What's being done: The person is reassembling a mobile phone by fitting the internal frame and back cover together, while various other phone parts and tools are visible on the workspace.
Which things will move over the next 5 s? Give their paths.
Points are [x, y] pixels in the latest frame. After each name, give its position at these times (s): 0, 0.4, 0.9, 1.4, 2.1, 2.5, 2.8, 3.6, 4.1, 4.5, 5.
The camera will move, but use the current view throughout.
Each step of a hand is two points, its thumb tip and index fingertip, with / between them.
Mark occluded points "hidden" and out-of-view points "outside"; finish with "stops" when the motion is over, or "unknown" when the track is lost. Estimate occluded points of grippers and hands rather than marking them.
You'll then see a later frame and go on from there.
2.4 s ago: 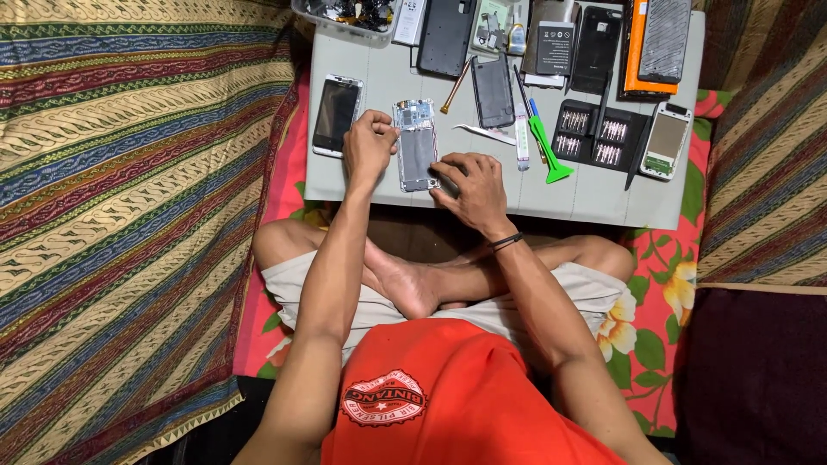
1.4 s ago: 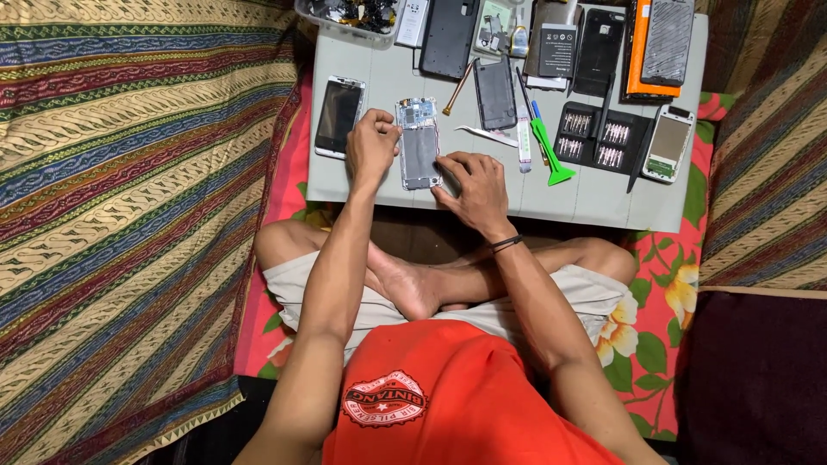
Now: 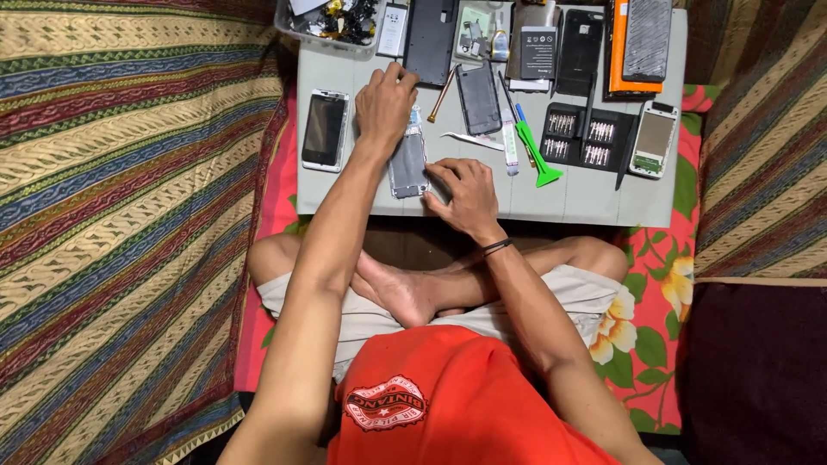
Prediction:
black internal phone frame: hidden hidden hidden [429, 39] [419, 37] [412, 35] [432, 36] [488, 55] [520, 63] [532, 70] [449, 126]
large dark gray phone back cover: [430, 39] [431, 38] [430, 44] [388, 61] [356, 65] [355, 65] [366, 67] [425, 53] [428, 46] [424, 53] [424, 53]
left hand: [410, 91]/[413, 80] [406, 82]/[411, 78] [401, 86]/[403, 86] [365, 103]/[367, 104] [338, 116]/[337, 114] [338, 115]/[337, 113] [348, 115]/[348, 112] [405, 95]/[405, 96] [409, 93]/[409, 90] [395, 97]/[398, 89] [375, 143]/[377, 137]
right hand: [426, 194]/[428, 167] [427, 194]/[429, 168] [428, 196]/[431, 169] [432, 169]/[433, 153] [422, 82]/[426, 70] [419, 79]/[421, 64] [433, 82]/[436, 64] [478, 123]/[481, 106] [498, 132]/[503, 114] [512, 136]/[519, 119] [451, 185]/[450, 167]

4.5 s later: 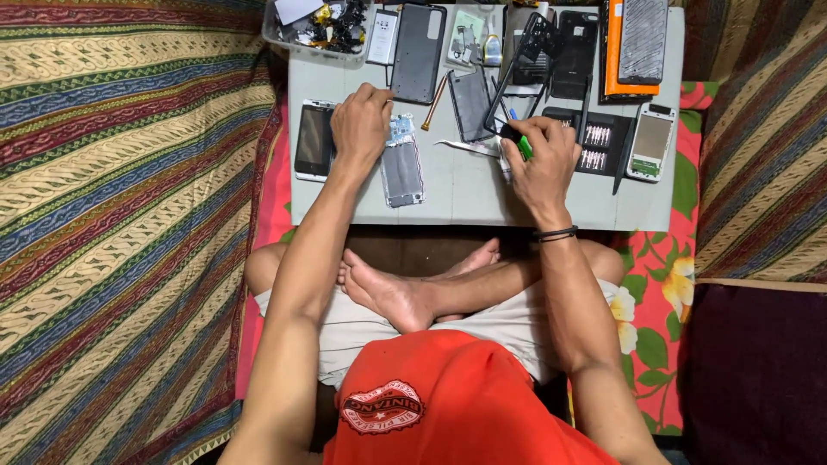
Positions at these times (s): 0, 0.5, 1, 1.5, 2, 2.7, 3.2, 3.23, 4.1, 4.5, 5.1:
black internal phone frame: [522, 75] [441, 133] [405, 164] [389, 166] stops
left hand: [388, 104]/[390, 96] [368, 151]/[370, 144] [366, 173]/[366, 165] [377, 168]/[372, 160] [379, 169]/[373, 159] [379, 171]/[372, 159] [396, 165]/[382, 136] [400, 165]/[384, 134] [415, 173]/[389, 132] stops
right hand: [505, 140]/[511, 123] [445, 191]/[444, 173] [419, 212]/[415, 197] [408, 211]/[404, 198] [408, 211]/[404, 199] [408, 211]/[403, 200] [420, 184]/[420, 168] [421, 182]/[421, 166] [418, 180]/[416, 162] [419, 176]/[414, 159] [421, 161]/[408, 133]

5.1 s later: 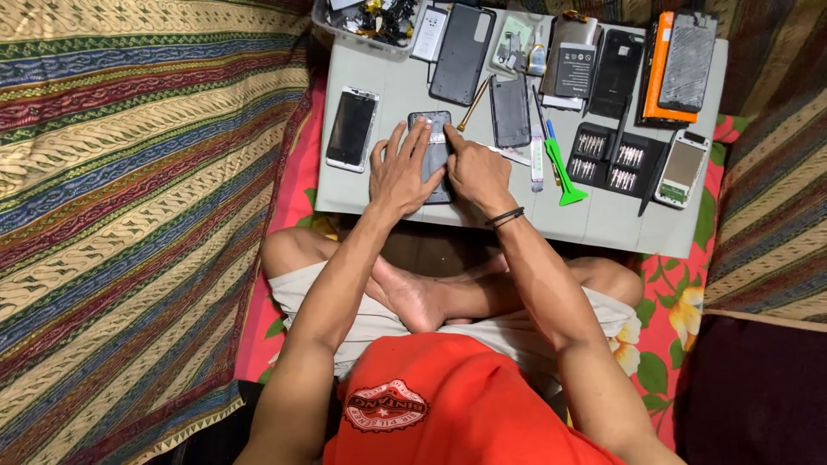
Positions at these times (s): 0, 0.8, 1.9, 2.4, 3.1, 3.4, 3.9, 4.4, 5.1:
opened phone body with circuit board: [434, 156] [437, 162] [438, 160] [435, 159] [436, 160] [440, 160] [464, 145] [461, 137] [472, 148]
black internal phone frame: [433, 155] [436, 160] [437, 159] [435, 158] [436, 159] [440, 159] [464, 143] [461, 135] [472, 145]
left hand: [444, 172]/[430, 129] [445, 172]/[430, 129] [446, 171]/[429, 128] [443, 172]/[399, 140] [423, 161]/[417, 150] [428, 161]/[421, 153] [447, 159]/[455, 154] [440, 154]/[450, 155] [450, 168]/[458, 171]
right hand: [459, 160]/[449, 131] [462, 180]/[452, 151] [458, 220]/[447, 200] [450, 193]/[462, 161] [453, 191]/[460, 163] [460, 187]/[468, 160] [486, 179]/[481, 169] [484, 197]/[485, 176] [471, 200]/[481, 181]

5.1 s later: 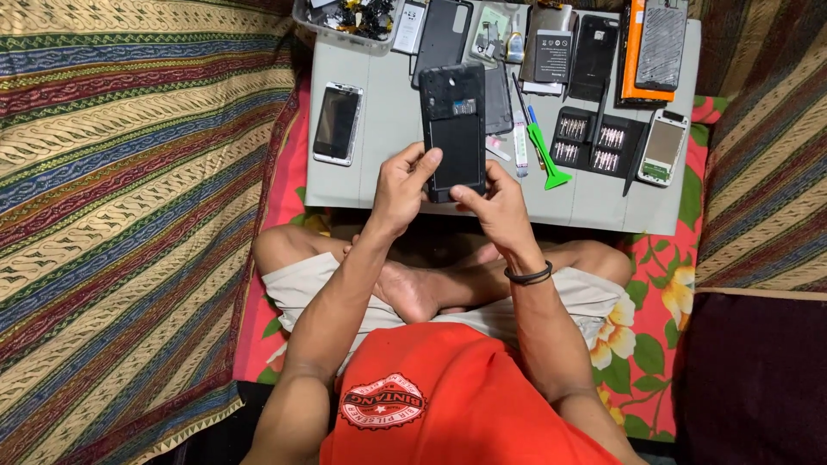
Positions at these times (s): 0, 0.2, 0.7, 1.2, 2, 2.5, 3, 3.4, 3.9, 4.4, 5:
opened phone body with circuit board: [454, 137] [471, 190] [458, 222] [467, 212] [468, 214] [470, 215] [474, 212] [477, 206] [466, 216] [458, 218] [473, 197]
black internal phone frame: [454, 134] [471, 187] [458, 220] [467, 212] [468, 214] [470, 215] [474, 212] [477, 206] [466, 215] [458, 215] [473, 194]
left hand: [434, 158]/[441, 161] [449, 198]/[454, 197] [453, 187]/[459, 188] [457, 201]/[459, 197] [464, 217]/[465, 201] [460, 223]/[446, 199] [454, 215]/[448, 207] [459, 212]/[449, 202] [453, 197]/[445, 192] [439, 179]/[434, 175] [450, 176]/[450, 171]
right hand: [455, 188]/[465, 170] [506, 158]/[496, 162] [488, 177]/[480, 191] [479, 200]/[479, 192] [473, 218]/[480, 207] [472, 219]/[479, 208] [477, 215]/[481, 206] [479, 209]/[484, 199] [486, 202]/[486, 192] [484, 192]/[479, 186] [506, 167]/[499, 164]

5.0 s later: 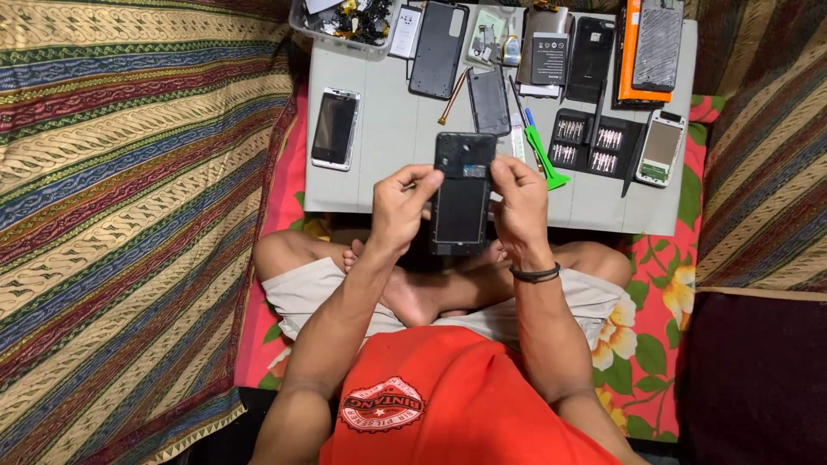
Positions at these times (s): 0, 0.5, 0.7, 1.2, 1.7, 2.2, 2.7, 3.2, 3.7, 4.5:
opened phone body with circuit board: [461, 196] [459, 170] [444, 163] [444, 141] [401, 158] [402, 151] [400, 150] [399, 149] [399, 149] [405, 156]
black internal phone frame: [461, 194] [459, 168] [444, 160] [444, 138] [401, 157] [402, 149] [399, 149] [399, 148] [399, 148] [404, 153]
gold precision screwdriver: [454, 97] [454, 97] [454, 97] [454, 97] [454, 97] [454, 97] [454, 97] [454, 97] [412, 95] [444, 108]
left hand: [437, 177]/[437, 171] [431, 180]/[432, 172] [421, 173]/[421, 165] [423, 184]/[419, 165] [397, 195]/[389, 181] [393, 191]/[382, 175] [414, 197]/[399, 166] [416, 191]/[398, 164] [416, 190]/[398, 163] [421, 187]/[412, 153]
right hand: [493, 165]/[486, 163] [485, 173]/[481, 169] [468, 178]/[464, 171] [468, 171]/[464, 162] [428, 193]/[430, 179] [431, 182]/[435, 167] [433, 179]/[437, 169] [442, 135]/[436, 123] [430, 118]/[434, 117] [471, 122]/[478, 117]

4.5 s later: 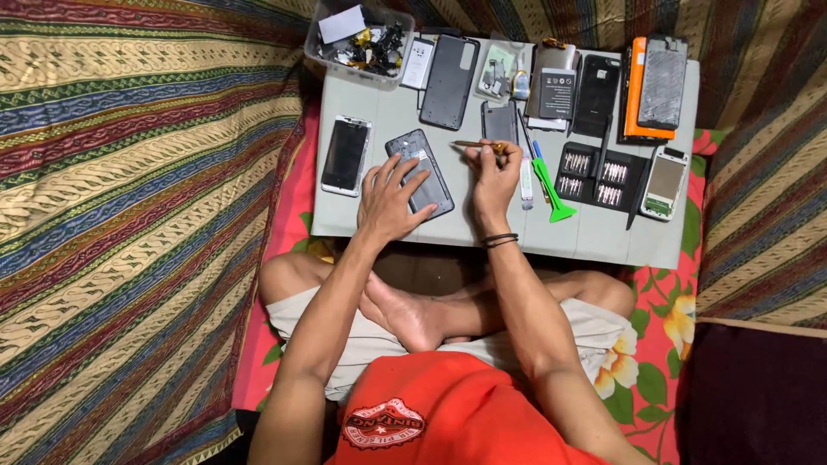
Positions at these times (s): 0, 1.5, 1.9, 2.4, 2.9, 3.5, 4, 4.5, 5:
gold precision screwdriver: [485, 146] [464, 82] [481, 129] [469, 173] [477, 174] [521, 194] [523, 202] stops
left hand: [436, 207]/[428, 173] [435, 200]/[427, 170] [425, 190]/[422, 170] [422, 181]/[418, 166] [420, 174]/[424, 168] [434, 172]/[443, 161] [442, 179]/[453, 170] stops
right hand: [488, 146]/[495, 142] [465, 92]/[470, 84] [483, 133]/[484, 132] [464, 172]/[470, 169] [475, 170]/[480, 168] [519, 182]/[531, 178] [522, 190]/[533, 186] [518, 196]/[531, 192] [515, 195]/[529, 190]

